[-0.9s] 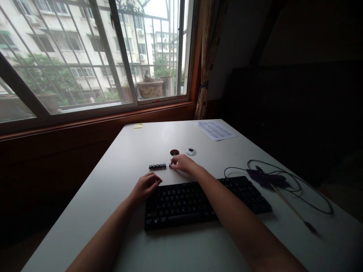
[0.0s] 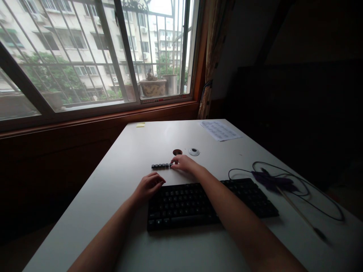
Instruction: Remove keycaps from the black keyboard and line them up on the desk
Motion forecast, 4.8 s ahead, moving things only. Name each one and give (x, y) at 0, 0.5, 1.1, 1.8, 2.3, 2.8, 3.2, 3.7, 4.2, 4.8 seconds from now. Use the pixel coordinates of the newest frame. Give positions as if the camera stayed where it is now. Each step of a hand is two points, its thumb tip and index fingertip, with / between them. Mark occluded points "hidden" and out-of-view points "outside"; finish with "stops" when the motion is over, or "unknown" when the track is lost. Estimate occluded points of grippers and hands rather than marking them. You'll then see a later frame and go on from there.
wire keycap puller with black handle: hidden hidden hidden hidden (184, 154) (192, 175) (192, 177) (195, 176) (191, 178) (196, 176)
right hand: (172, 167)/(171, 164) (172, 167)/(171, 163) (172, 167)/(170, 163) (172, 167)/(170, 162) (183, 155)/(181, 159) (190, 165)/(190, 171) (190, 171)/(194, 178) (193, 171)/(195, 178) (187, 176)/(189, 181) (196, 166)/(195, 173)

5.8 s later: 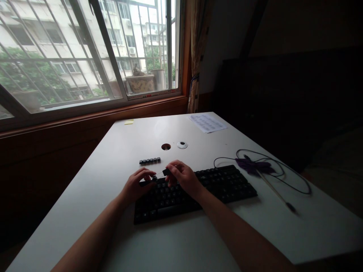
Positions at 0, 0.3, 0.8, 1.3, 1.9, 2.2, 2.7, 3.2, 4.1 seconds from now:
right hand: (170, 166)/(169, 169) (170, 167)/(169, 169) (173, 163)/(172, 167) (174, 165)/(173, 169) (172, 169)/(171, 171) (172, 169)/(171, 172) (172, 169)/(169, 171) (171, 172)/(165, 171) (162, 184)/(160, 179)

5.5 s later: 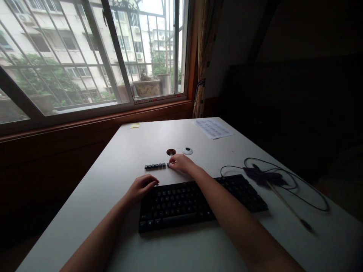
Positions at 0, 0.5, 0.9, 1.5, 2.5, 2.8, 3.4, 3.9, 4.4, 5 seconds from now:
wire keycap puller with black handle: hidden hidden hidden hidden hidden hidden hidden hidden (179, 154) (188, 175)
right hand: (170, 166)/(170, 163) (169, 166)/(168, 163) (168, 166)/(167, 163) (168, 166)/(167, 163) (168, 166)/(167, 164) (168, 166)/(167, 163) (168, 166)/(167, 164) (168, 167)/(167, 163) (175, 155)/(175, 160) (188, 168)/(189, 172)

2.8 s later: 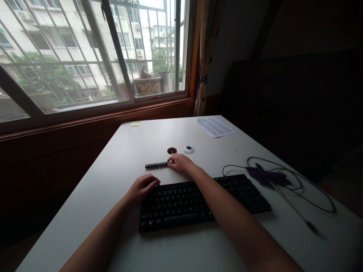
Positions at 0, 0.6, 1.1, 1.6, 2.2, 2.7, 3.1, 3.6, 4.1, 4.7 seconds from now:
black keycap: hidden hidden hidden hidden (191, 185) (191, 185) (192, 184) (185, 183) (179, 182) (163, 190)
wire keycap puller with black handle: hidden hidden hidden (180, 153) (189, 174) (195, 176) (192, 178) (194, 175) (190, 175) (179, 183)
left hand: (157, 182)/(160, 184) (157, 182)/(160, 184) (157, 182)/(160, 184) (157, 182)/(160, 184) (157, 182)/(160, 184) (157, 182)/(160, 184) (157, 182)/(160, 184) (158, 183)/(160, 184) (159, 185)/(161, 183) (163, 194)/(166, 184)
right hand: (169, 165)/(168, 162) (169, 165)/(168, 163) (169, 166)/(168, 162) (176, 154)/(176, 159) (189, 167)/(190, 172) (191, 172)/(190, 175) (190, 174)/(190, 178) (196, 167)/(196, 172) (193, 170)/(191, 171) (184, 178)/(181, 179)

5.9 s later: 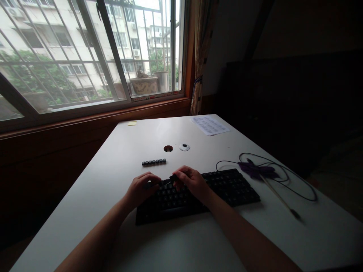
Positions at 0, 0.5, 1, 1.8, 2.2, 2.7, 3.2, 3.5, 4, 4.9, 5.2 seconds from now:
black keycap: (158, 184) (155, 182) (155, 182) (154, 176) (155, 178) (157, 178) (158, 180) (161, 182) stops
left hand: (157, 185)/(159, 182) (156, 185)/(153, 180) (155, 186)/(153, 181) (153, 180)/(151, 177) (154, 180)/(156, 178) (155, 181)/(153, 177) (155, 183)/(154, 180) (159, 187)/(158, 185) (160, 187)/(161, 185) (159, 186)/(160, 182) (159, 186)/(161, 182)
right hand: (177, 172)/(175, 176) (177, 176)/(173, 176) (177, 180)/(173, 178) (178, 185)/(172, 182) (177, 180)/(173, 178) (176, 181)/(173, 181) (175, 180)/(173, 182) (166, 190)/(165, 184) stops

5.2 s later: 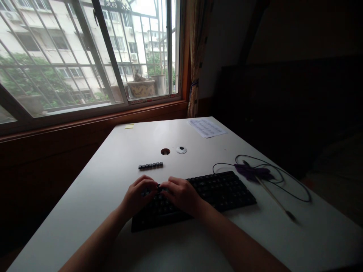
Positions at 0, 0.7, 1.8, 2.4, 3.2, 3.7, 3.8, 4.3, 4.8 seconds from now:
black keycap: (159, 187) (159, 187) (174, 168) (173, 168) (165, 164) stops
left hand: (155, 190)/(157, 187) (156, 191)/(158, 185) (143, 177)/(146, 174) (143, 177)/(147, 175) (144, 177)/(148, 175) stops
right hand: (163, 193)/(161, 188) (163, 192)/(159, 189) (176, 169)/(176, 168) (174, 171)/(174, 167) (166, 165)/(165, 163) stops

